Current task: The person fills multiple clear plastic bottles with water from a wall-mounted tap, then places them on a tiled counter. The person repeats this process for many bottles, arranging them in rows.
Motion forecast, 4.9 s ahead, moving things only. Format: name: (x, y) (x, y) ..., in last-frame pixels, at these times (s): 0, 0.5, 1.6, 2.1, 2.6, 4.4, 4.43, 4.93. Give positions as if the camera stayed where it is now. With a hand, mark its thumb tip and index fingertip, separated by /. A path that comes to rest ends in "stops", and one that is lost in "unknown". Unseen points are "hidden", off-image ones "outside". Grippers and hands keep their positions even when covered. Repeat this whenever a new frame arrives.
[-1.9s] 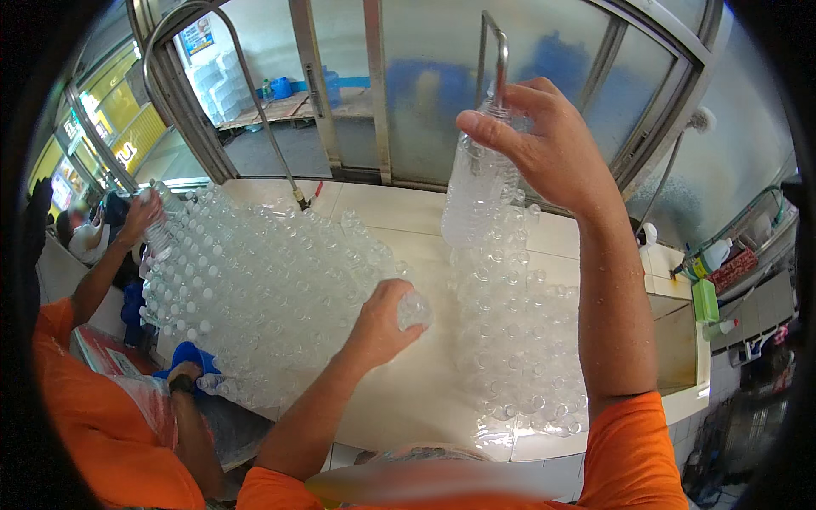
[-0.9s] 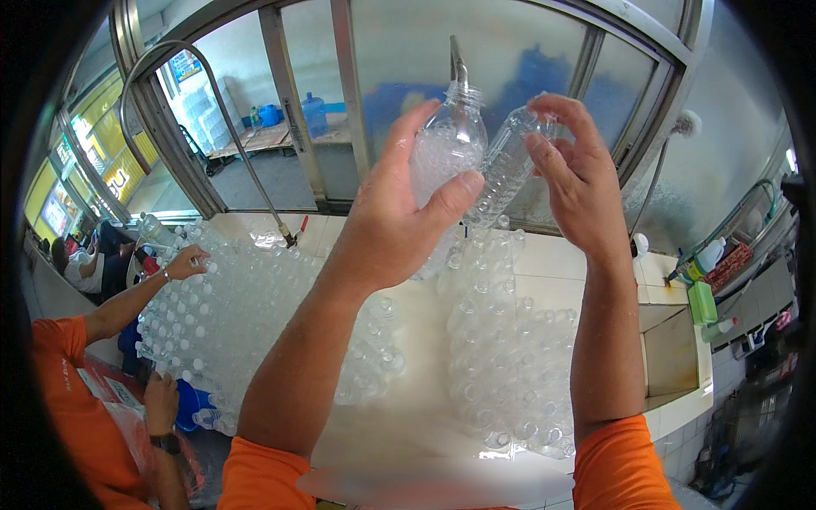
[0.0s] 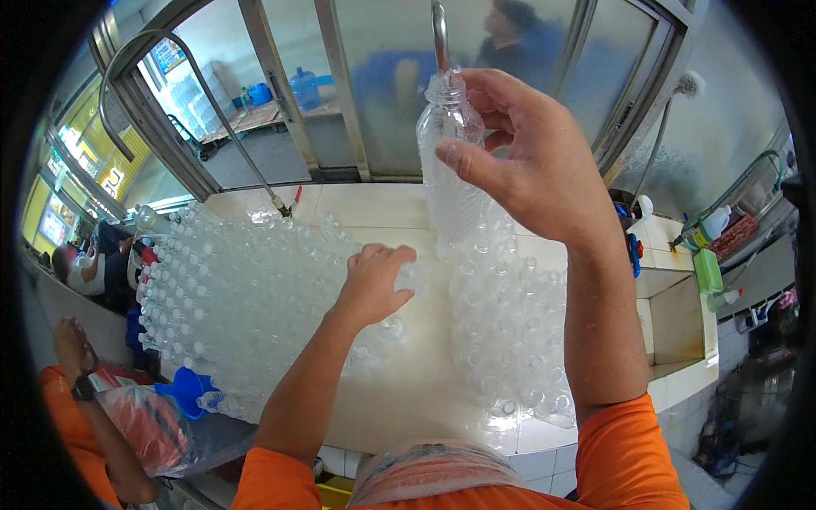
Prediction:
clear plastic bottle: (453, 163) (445, 170) (427, 135) (357, 416) hidden hidden hidden hidden
clear plastic bottle: hidden hidden (481, 156) (456, 170) (440, 164) hidden hidden hidden
clear plastic bottle: hidden hidden hidden hidden hidden (490, 187) (486, 193) (424, 145)
left hand: (407, 291)/(407, 257) (407, 198)/(394, 158) (444, 162)/(406, 85) (373, 430)/(355, 392) (288, 394)/(268, 368) (346, 421)/(336, 397) (339, 419)/(329, 397) (436, 153)/(391, 73)
right hand: (448, 147)/(458, 83) (436, 140)/(454, 85) (470, 126)/(479, 89) (463, 91)/(488, 46) (448, 97)/(467, 54) (512, 103)/(525, 62) (506, 106)/(523, 63) (439, 47)/(465, 25)

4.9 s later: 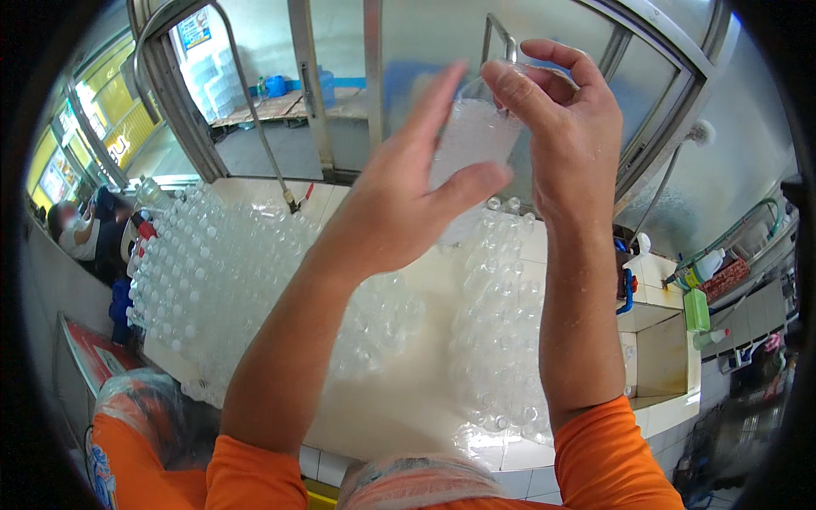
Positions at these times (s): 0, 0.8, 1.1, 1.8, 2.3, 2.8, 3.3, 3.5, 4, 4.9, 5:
clear plastic bottle: (469, 159) (465, 178) (401, 349) hidden hidden hidden hidden hidden hidden hidden hidden
clear plastic bottle: hidden (514, 192) (481, 198) (483, 189) (477, 145) (472, 149) (384, 233) hidden hidden hidden hidden
clear plastic bottle: hidden hidden hidden hidden hidden (517, 184) (481, 176) (486, 167) (471, 142) (430, 200) (417, 209)
clear plastic bottle: hidden hidden hidden hidden hidden hidden hidden hidden hidden (509, 199) (492, 187)
left hand: (483, 168)/(446, 87) (475, 211)/(459, 125) (417, 372)/(407, 323) (359, 395)/(355, 368) (509, 123)/(473, 61) (481, 174)/(457, 103) (389, 239)/(390, 212) (377, 251)/(376, 231) (496, 122)/(467, 48) (446, 203)/(430, 137) (433, 209)/(419, 160)
right hand: (502, 73)/(520, 56) (509, 171)/(522, 144) (494, 130)/(507, 116) (498, 125)/(510, 109) (514, 131)/(511, 129) (530, 167)/(529, 137) (486, 124)/(504, 89) (489, 117)/(514, 76) (543, 107)/(540, 86) (494, 159)/(502, 120) (488, 147)/(499, 109)

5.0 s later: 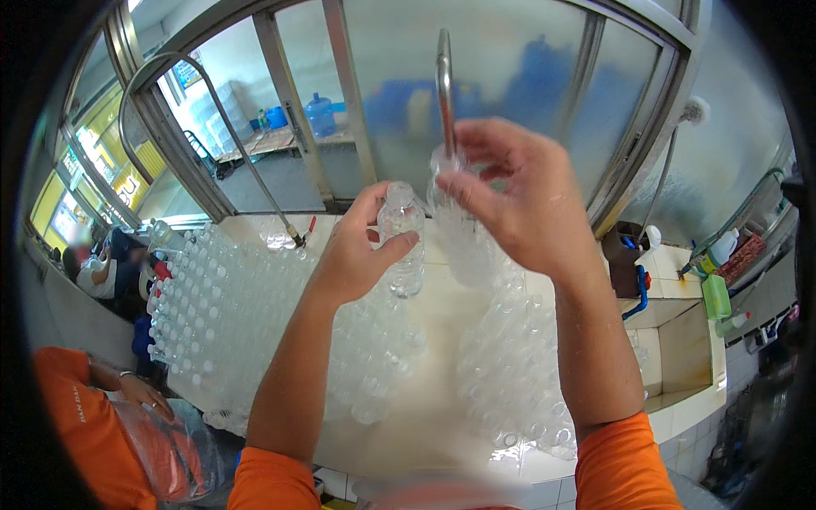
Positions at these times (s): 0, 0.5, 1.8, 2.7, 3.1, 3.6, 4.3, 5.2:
clear plastic bottle: (402, 242) (392, 285) hidden hidden hidden hidden hidden hidden
clear plastic bottle: (462, 219) (451, 211) (421, 214) hidden hidden hidden hidden hidden
clear plastic bottle: hidden hidden (488, 219) (444, 212) (434, 197) (435, 189) hidden hidden
clear plastic bottle: hidden hidden hidden hidden hidden (497, 223) (441, 214) (438, 173)
left hand: (417, 241)/(400, 193) (397, 289)/(393, 263) (441, 220)/(410, 144) (417, 224)/(411, 156) (454, 186)/(423, 104) (451, 206)/(426, 127) (331, 248)/(321, 226) (453, 151)/(385, 95)
right hand: (451, 179)/(461, 134) (442, 168)/(463, 116) (467, 195)/(475, 150) (439, 175)/(458, 133) (507, 316)/(507, 295) (497, 201)/(501, 159) (442, 179)/(457, 125) (480, 217)/(475, 217)

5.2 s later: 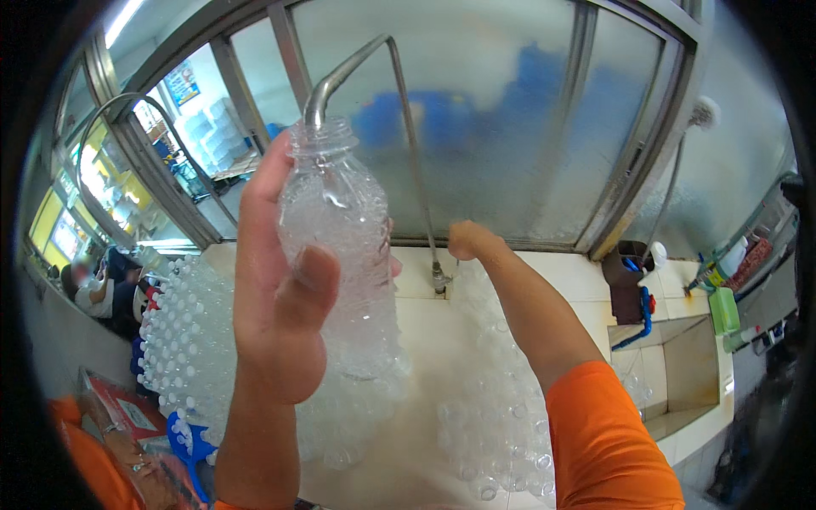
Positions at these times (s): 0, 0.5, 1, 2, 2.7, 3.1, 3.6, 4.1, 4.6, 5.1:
clear plastic bottle: (342, 255) (361, 271) (346, 486) hidden hidden hidden hidden hidden hidden hidden
bunch of empty clear plastic bottles: (497, 408) (497, 408) (497, 408) (497, 408) (538, 404) (526, 384) (522, 380) (524, 381) (533, 388) (536, 390)
blue tap valve lever: (456, 261) (458, 257) (463, 246) hidden hidden hidden hidden hidden (456, 258) (456, 258)
left hand: (322, 249)/(291, 141) (388, 301)/(322, 205) (363, 494)/(327, 463) outside/(386, 504) outside/(556, 502) (557, 476)/(569, 450) (457, 505)/(465, 501) (424, 371)/(422, 355) (442, 287)/(447, 272) (458, 250)/(461, 239)
right hand: (464, 246)/(460, 245) (461, 248)/(455, 249) (463, 237)/(456, 224) (619, 499)/(621, 489) (624, 417)/(615, 400) (621, 354)/(610, 337) (624, 356)/(612, 345) (604, 438)/(606, 428) (584, 452)/(596, 436) (577, 459)/(597, 442)

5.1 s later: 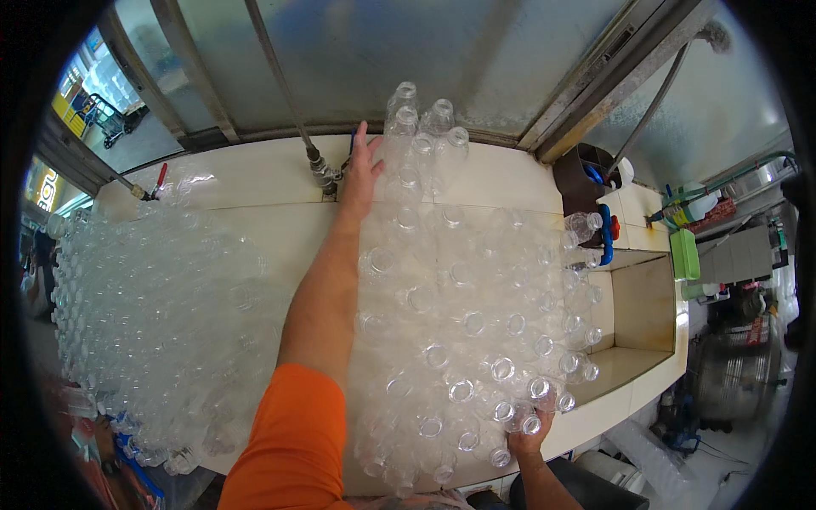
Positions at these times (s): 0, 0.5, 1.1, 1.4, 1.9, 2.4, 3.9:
bunch of empty clear plastic bottles: (465, 325) (466, 325) (479, 322) (473, 324) (474, 327) (490, 338) (498, 341)
left hand: (354, 135)/(363, 124) (378, 129)/(407, 127) (399, 138)/(422, 131) (387, 142)/(403, 137) (283, 373)/(307, 342) (380, 347)/(390, 320) (395, 431)/(417, 417)
right hand: (519, 405)/(543, 388) (511, 417)/(519, 406) (506, 420)/(513, 411) (509, 414)/(526, 397) (519, 400)/(535, 379) (531, 417)/(544, 394) (504, 424)/(538, 387)

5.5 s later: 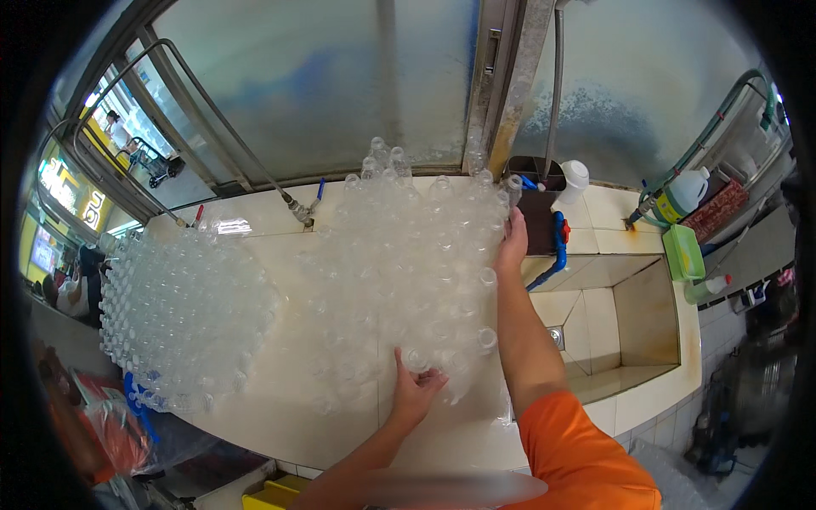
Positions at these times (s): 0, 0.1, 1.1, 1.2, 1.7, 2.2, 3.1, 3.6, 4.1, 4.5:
bunch of empty clear plastic bottles: (411, 274) (413, 272) (406, 260) (405, 257) (418, 262) stops
left hand: (444, 378)/(400, 352) (445, 377)/(400, 352) (302, 295)/(308, 282) (317, 266)/(328, 253) (348, 257)/(363, 248) (334, 385)/(332, 366) (425, 490)/(431, 480) outside (255, 457)/(253, 457) (261, 431)/(249, 414)
right hand: (520, 216)/(509, 204) (517, 210)/(502, 200) (513, 368)/(509, 364) (455, 434)/(452, 422) (381, 414)/(371, 382) (414, 423)/(415, 409) (446, 432)/(460, 406) (583, 428)/(586, 431) (455, 450)/(459, 451) (438, 421)/(448, 408)

